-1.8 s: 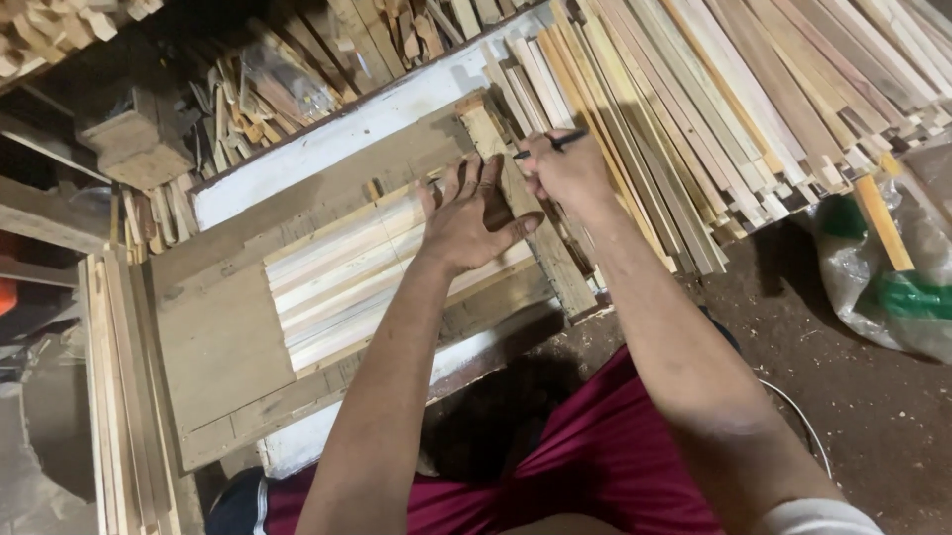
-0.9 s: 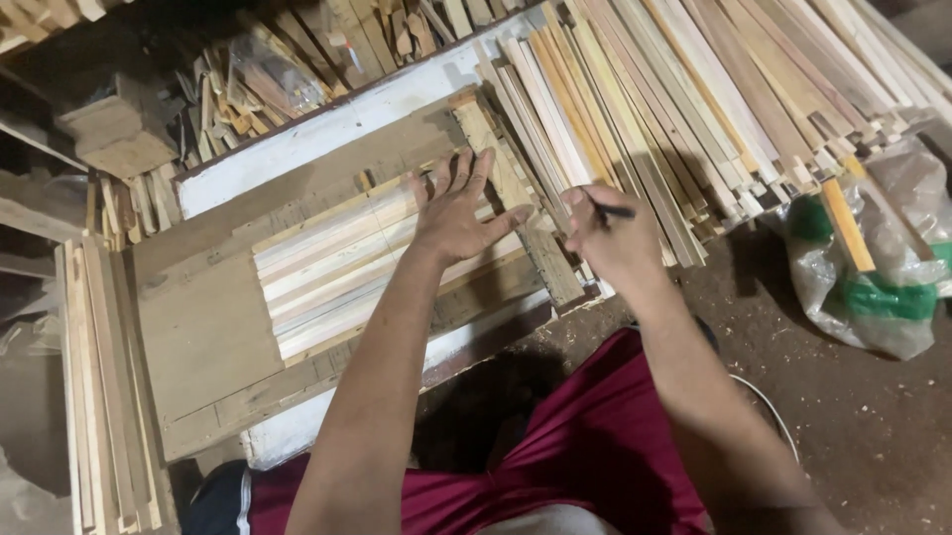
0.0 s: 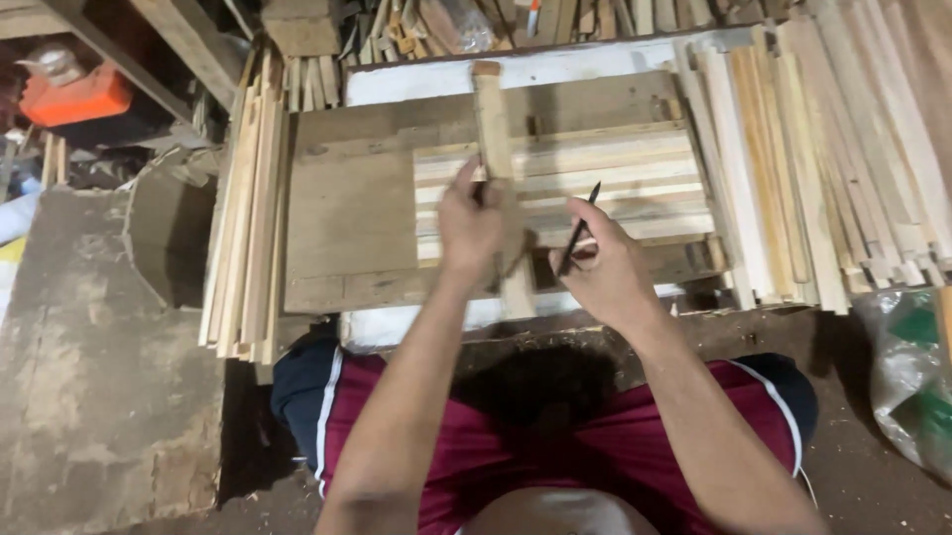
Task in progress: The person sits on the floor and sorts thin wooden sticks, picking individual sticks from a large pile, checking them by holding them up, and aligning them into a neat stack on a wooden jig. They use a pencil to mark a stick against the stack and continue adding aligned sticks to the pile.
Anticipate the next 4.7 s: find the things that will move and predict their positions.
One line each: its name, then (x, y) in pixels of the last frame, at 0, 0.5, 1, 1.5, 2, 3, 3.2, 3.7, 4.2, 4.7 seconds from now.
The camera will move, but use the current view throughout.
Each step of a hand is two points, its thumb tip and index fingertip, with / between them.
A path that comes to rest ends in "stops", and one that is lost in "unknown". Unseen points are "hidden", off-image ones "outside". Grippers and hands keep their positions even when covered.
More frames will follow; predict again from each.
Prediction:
black pencil: (579, 229) (504, 224) (409, 197) (397, 198) stops
wooden straightedge with end block: (501, 190) (413, 206) (380, 216) (378, 219) stops
bundle of thin wooden sticks: (559, 196) (559, 196) (559, 196) (559, 196) (559, 196) (559, 196) (564, 192) (542, 194) (546, 192) (507, 227)
left hand: (502, 197)/(489, 158) (401, 206)/(386, 181) (369, 207)/(361, 191) (402, 218)/(385, 206) (427, 241)/(413, 237) (431, 220)/(416, 221) (418, 212)/(419, 214) (370, 204)/(366, 197) (378, 219)/(366, 212) (484, 208)/(476, 201)
right hand: (547, 261)/(565, 204) (502, 249)/(498, 204) (403, 215)/(402, 185) (484, 251)/(477, 234) (601, 240)/(604, 211) (622, 239)/(645, 208) (567, 258)/(591, 197) (555, 253)/(569, 212) (562, 249)/(581, 237) (515, 244)/(529, 221)

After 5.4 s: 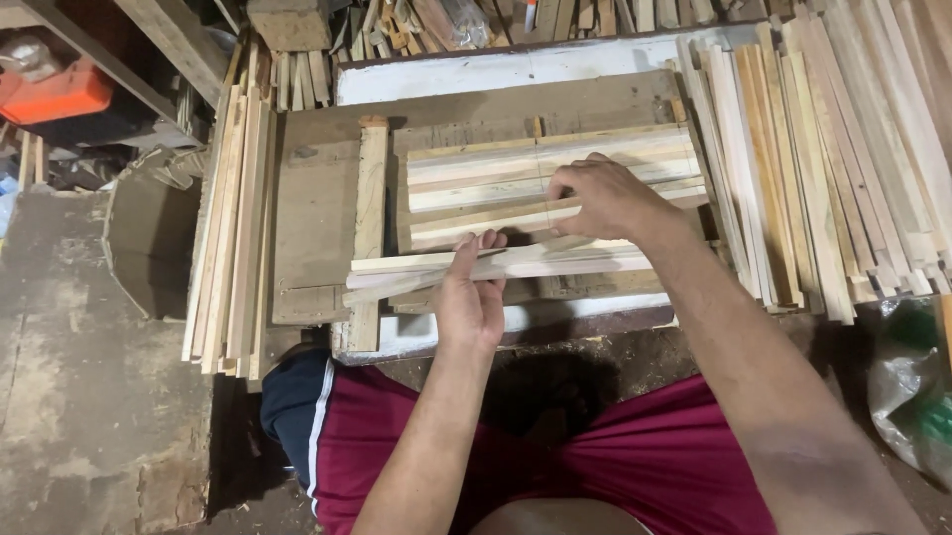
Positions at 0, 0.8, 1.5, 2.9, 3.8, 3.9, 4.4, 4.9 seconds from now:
bundle of thin wooden sticks: (503, 265) (509, 242) (515, 240) (520, 233) (515, 232) (516, 231) (488, 225) (468, 232)
left hand: (472, 240)/(471, 231) (482, 209)/(472, 209) (486, 211)/(483, 208) (471, 188)/(477, 190) (488, 201)/(480, 200) (489, 200)/(481, 199) (437, 194)/(443, 187) (400, 158)/(412, 177)
right hand: (562, 233)/(561, 206) (555, 199)/(550, 181) (578, 211)/(577, 192) (564, 209)/(570, 182) (569, 183)/(563, 164) (574, 183)/(570, 171) (540, 216)/(547, 212) (492, 317)/(501, 235)

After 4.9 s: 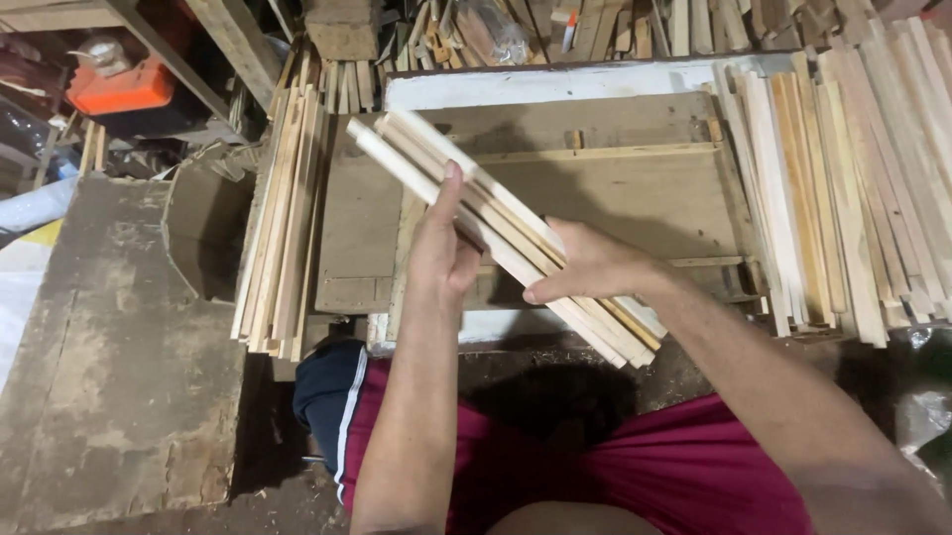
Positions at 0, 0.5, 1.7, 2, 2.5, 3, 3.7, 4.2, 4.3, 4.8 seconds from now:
bundle of thin wooden sticks: (504, 238) (395, 220) (335, 198) (327, 202) (329, 207) (334, 205) (330, 216) stops
left hand: (452, 163)/(456, 182) (420, 206)/(396, 191) (330, 224)/(298, 210) (332, 275)/(285, 260) (336, 278)/(312, 247) (339, 315)/(289, 324) (340, 347)/(274, 339) (334, 347)/(295, 342) (335, 348)/(307, 341) (326, 348)/(294, 343)
right hand: (528, 319)/(537, 242) (362, 259)/(411, 232) (351, 236)/(363, 204) (346, 221)/(361, 212) (337, 232)/(354, 221) (357, 218)/(367, 230) (363, 236)/(376, 227) (356, 233)/(372, 244) (354, 232)/(370, 243) (355, 226)/(376, 217)

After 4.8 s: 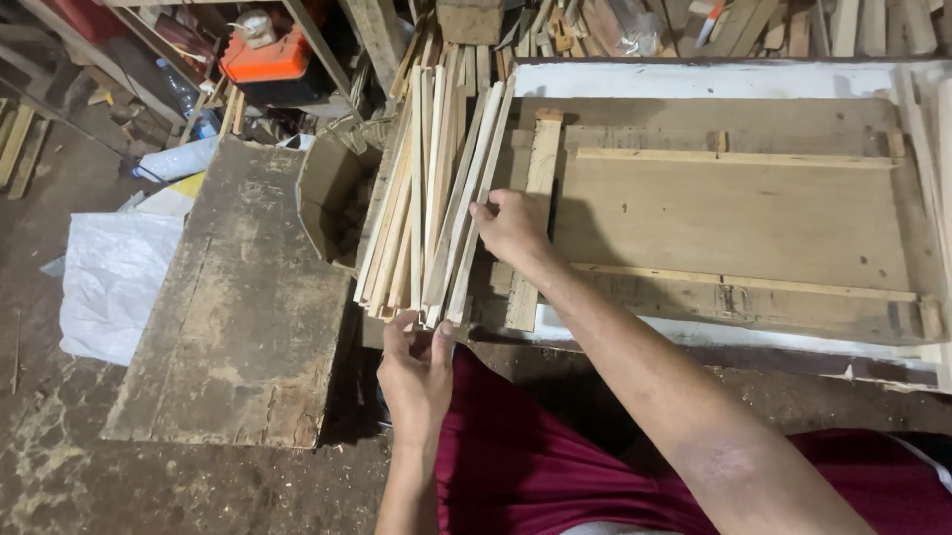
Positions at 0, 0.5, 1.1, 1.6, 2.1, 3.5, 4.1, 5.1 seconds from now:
pale thin wooden stick: hidden hidden hidden hidden hidden hidden outside (885, 211)
left hand: (448, 325)/(416, 316) (398, 303)/(349, 315) (406, 279)/(358, 293) (393, 293)/(337, 301) (609, 258)/(593, 239) (940, 334)/(925, 310) outside/(936, 312) (857, 180)/(851, 165)
right hand: (478, 209)/(495, 202) (486, 217)/(499, 207) (479, 221)/(489, 227) (484, 224)/(486, 228) (685, 226)/(682, 209) outside outside outside

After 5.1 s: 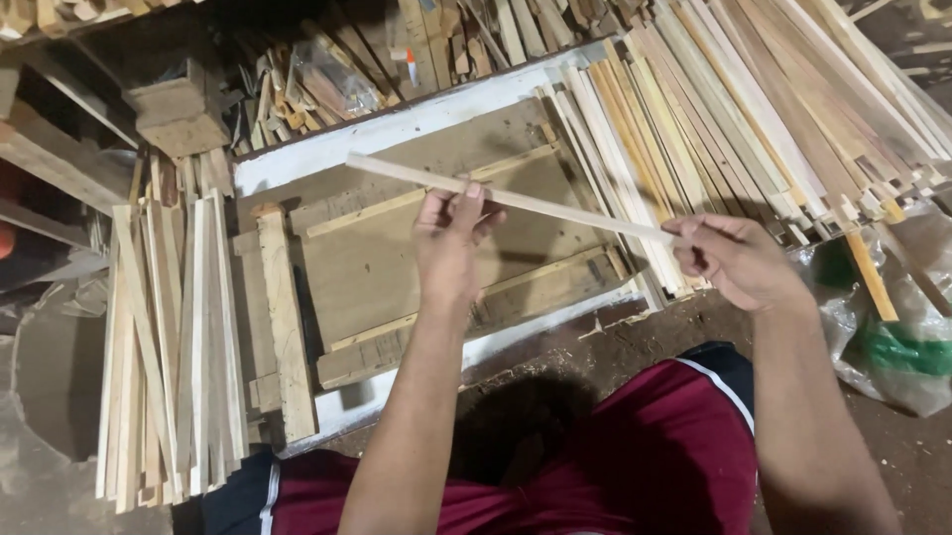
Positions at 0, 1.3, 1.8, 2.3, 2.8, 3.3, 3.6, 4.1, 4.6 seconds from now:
pale thin wooden stick: (518, 201) (474, 256) (467, 266) (475, 292) (458, 291) stops
orange-yellow thin wooden stick: (634, 153) (634, 153) (634, 153) (634, 153) (634, 153) (647, 173) (566, 173) (461, 241) (427, 258)
left hand: (474, 191)/(472, 178) (336, 328)/(334, 312) (336, 329)/(338, 321) (344, 342)/(342, 338) (512, 297)/(495, 275) (596, 296)/(586, 278) (581, 253)/(544, 214) (459, 226)/(451, 231) (315, 271)/(300, 275)
right hand: (690, 228)/(668, 225) (593, 214)/(591, 191) (508, 256)/(499, 240) (501, 281)/(501, 278) (654, 233)/(653, 223) (676, 244)/(679, 245) (667, 263)/(653, 256) (580, 273)/(576, 250) (524, 247)/(518, 232)

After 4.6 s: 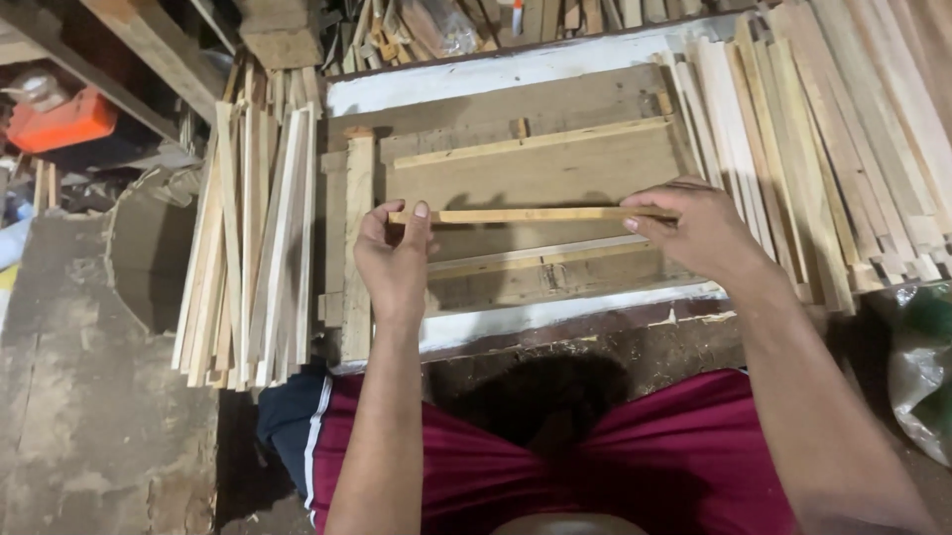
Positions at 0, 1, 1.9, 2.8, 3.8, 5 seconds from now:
orange-yellow thin wooden stick: (533, 215) (535, 238) (533, 239) (534, 240) (555, 247) (546, 269)
left hand: (419, 206)/(402, 207) (414, 257)/(405, 257) (429, 265)/(420, 251) (437, 268)/(422, 254) (584, 260)/(565, 236) (613, 269)/(614, 232)
right hand: (634, 225)/(631, 207) (606, 231)/(605, 223) (605, 236)/(607, 226) (607, 237)/(608, 226) (640, 252)/(619, 230) (674, 260)/(649, 238)

